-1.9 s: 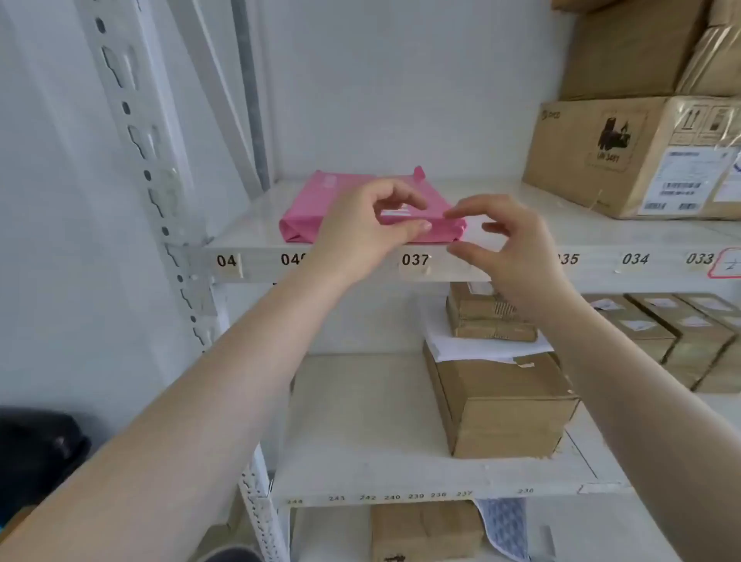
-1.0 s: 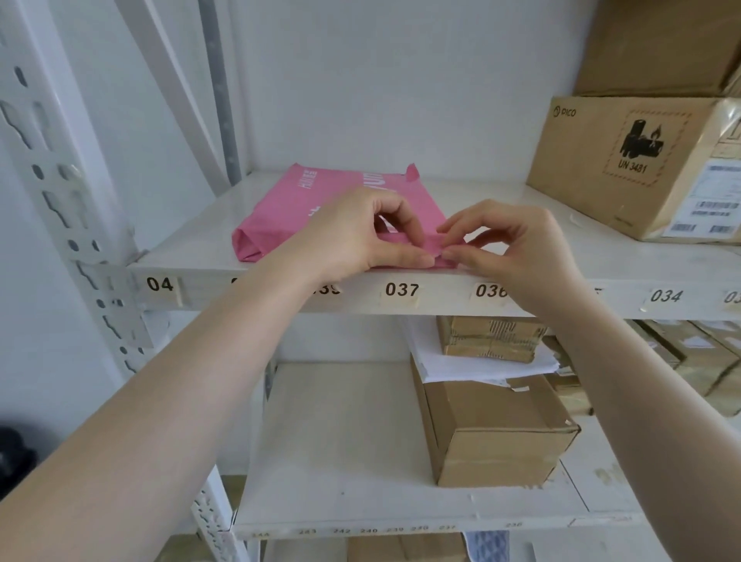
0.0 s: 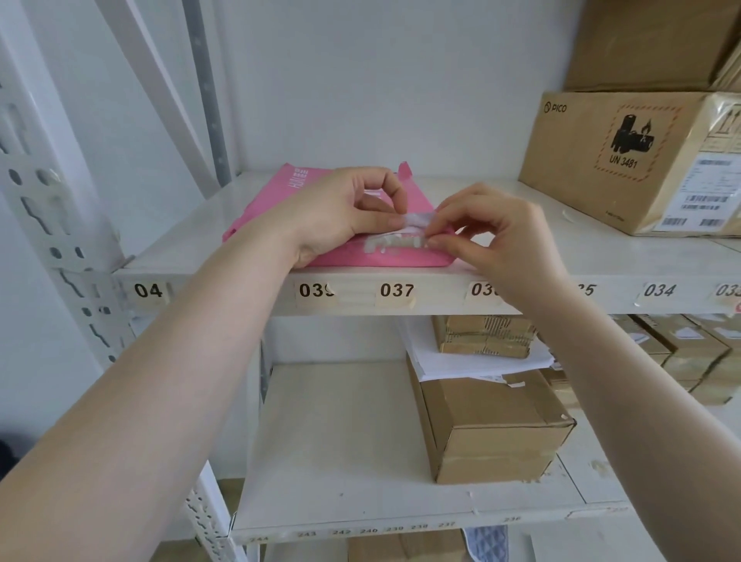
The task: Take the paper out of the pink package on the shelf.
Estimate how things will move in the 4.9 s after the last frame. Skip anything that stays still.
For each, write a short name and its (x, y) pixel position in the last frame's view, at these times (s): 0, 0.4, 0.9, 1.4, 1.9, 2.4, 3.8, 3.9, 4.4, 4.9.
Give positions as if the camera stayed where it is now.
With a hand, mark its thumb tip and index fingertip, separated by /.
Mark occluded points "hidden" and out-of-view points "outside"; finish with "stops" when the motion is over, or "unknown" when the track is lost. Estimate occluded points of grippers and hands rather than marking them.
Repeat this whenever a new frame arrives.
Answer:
pink paper package: (338, 216) (338, 217) (340, 219) (338, 219) (335, 216) (339, 219) (324, 216) (323, 213) (331, 216) (334, 213)
stack of white paper: hidden hidden hidden hidden hidden hidden hidden hidden (303, 239) (329, 244)
left hand: (408, 224)/(406, 214) (403, 228)/(426, 235) (423, 248)/(421, 241) (392, 250)/(390, 243) (359, 239)/(348, 228) (348, 210)/(331, 213) (323, 264)/(309, 269) (316, 261)/(302, 256) (293, 211)/(286, 205) (317, 242)/(322, 232)
right hand: (430, 243)/(428, 234) (455, 259)/(453, 260) (427, 265)/(431, 238) (398, 247)/(396, 216) (370, 250)/(383, 234) (370, 278)/(379, 274) (318, 213)/(333, 203) (299, 235)/(323, 215) (310, 261)/(328, 215) (341, 229)/(368, 206)

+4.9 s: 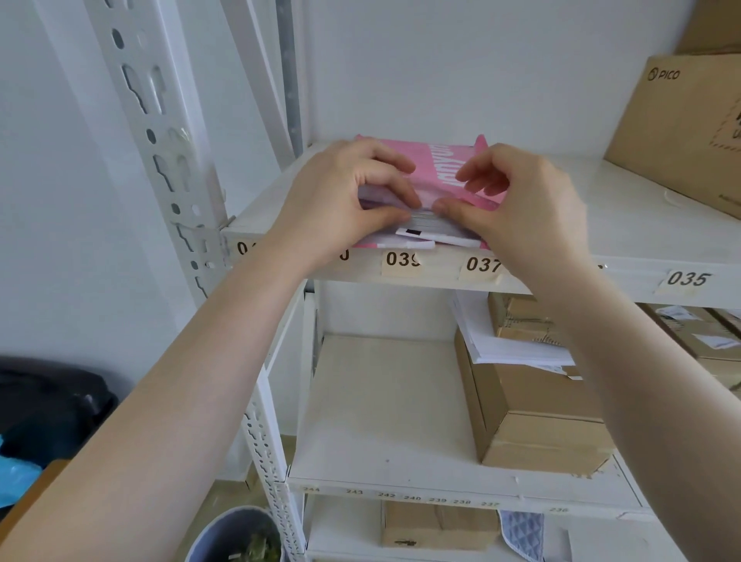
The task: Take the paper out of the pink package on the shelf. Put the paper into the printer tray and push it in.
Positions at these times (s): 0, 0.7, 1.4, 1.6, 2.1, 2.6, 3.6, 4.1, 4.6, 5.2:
pink paper package: (423, 183) (422, 185) (430, 185) (436, 196) (436, 196) (436, 196) hidden hidden hidden hidden
stack of white paper: (419, 214) (422, 209) (441, 225) (459, 250) (438, 295) (423, 353) outside hidden hidden hidden
left hand: (409, 211)/(414, 201) (419, 203)/(410, 199) (430, 219)/(410, 225) (435, 270)/(414, 274) (363, 269)/(355, 275) (358, 388)/(352, 368) outside unknown
right hand: (435, 199)/(462, 176) (428, 201)/(459, 177) (465, 213)/(490, 187) (495, 264)/(554, 212) (503, 332)/(504, 326) (490, 396)/(484, 393) outside unknown

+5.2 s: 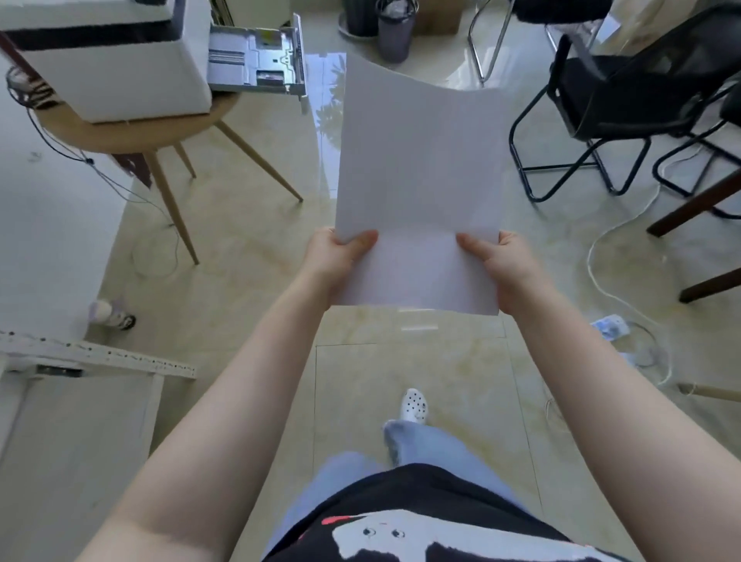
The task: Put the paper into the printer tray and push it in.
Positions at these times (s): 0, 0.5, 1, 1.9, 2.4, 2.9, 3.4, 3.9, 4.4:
stack of white paper: (419, 191) (450, 55) outside outside outside outside (255, 38) (247, 50) (248, 54)
left hand: (373, 236)/(369, 239) (415, 93)/(412, 99) outside/(413, 5) outside outside outside/(293, 18) (265, 43)/(271, 68) (248, 57)/(259, 93) (253, 63)/(262, 81)
right hand: (456, 236)/(455, 237) (480, 87)/(481, 88) outside outside outside outside (267, 22)/(270, 27) (253, 33)/(256, 26) (255, 37)/(257, 38)

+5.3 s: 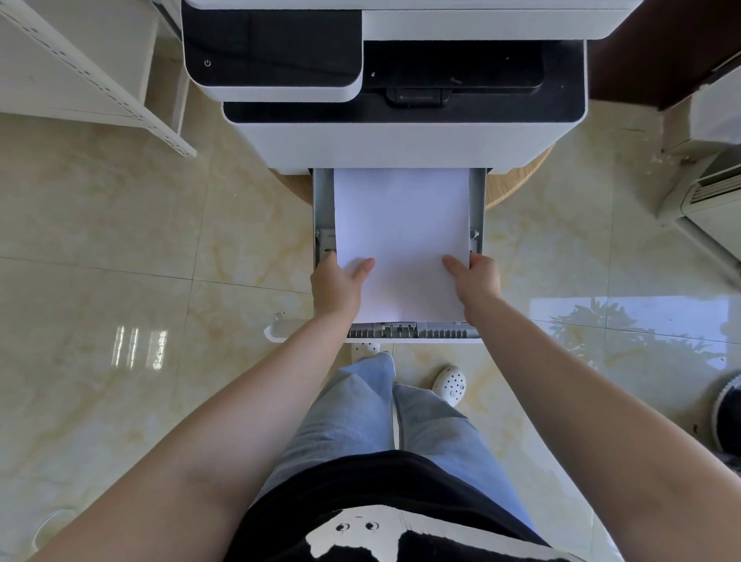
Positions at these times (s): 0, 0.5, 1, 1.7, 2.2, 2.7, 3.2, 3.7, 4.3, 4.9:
left hand: (370, 256)/(347, 268) (364, 261)/(333, 252) (392, 309)/(309, 253) (385, 310)/(317, 244) (355, 254)/(333, 234) (355, 262)/(331, 244) (350, 294)/(310, 258) (342, 302)/(307, 286) (332, 291)/(317, 277) (330, 276)/(323, 268)
right hand: (447, 256)/(446, 263) (442, 267)/(464, 254) (407, 313)/(488, 258) (418, 311)/(486, 247) (442, 254)/(467, 225) (441, 262)/(463, 230) (446, 301)/(488, 259) (453, 302)/(488, 283) (475, 296)/(483, 279) (471, 285)/(464, 279)

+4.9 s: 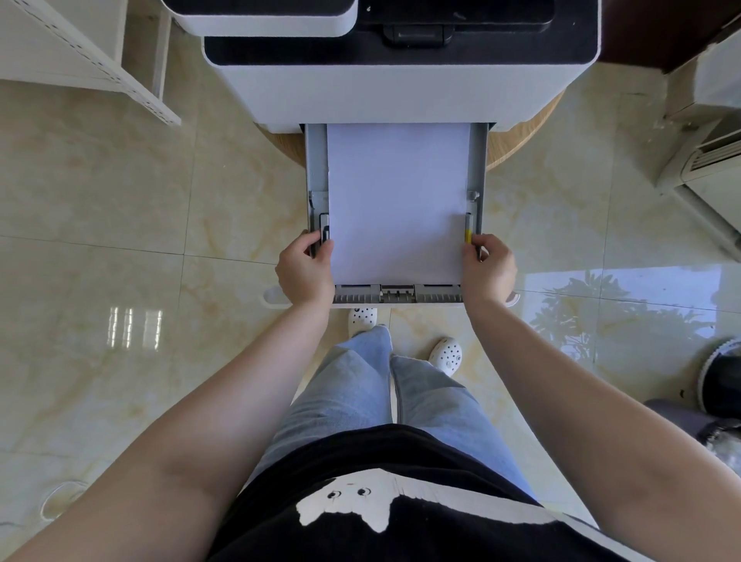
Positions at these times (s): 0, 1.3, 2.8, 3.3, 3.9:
grey printer paper tray: (396, 214) (398, 216) (398, 150) (393, 127) (398, 128)
left hand: (327, 241)/(319, 233) (369, 273)/(331, 249) (385, 171)/(386, 183) (380, 122)/(377, 150) (388, 127)/(382, 150)
right hand: (472, 248)/(465, 243) (445, 272)/(475, 258) (419, 174)/(419, 182) (416, 121)/(419, 141) (419, 120)/(423, 144)

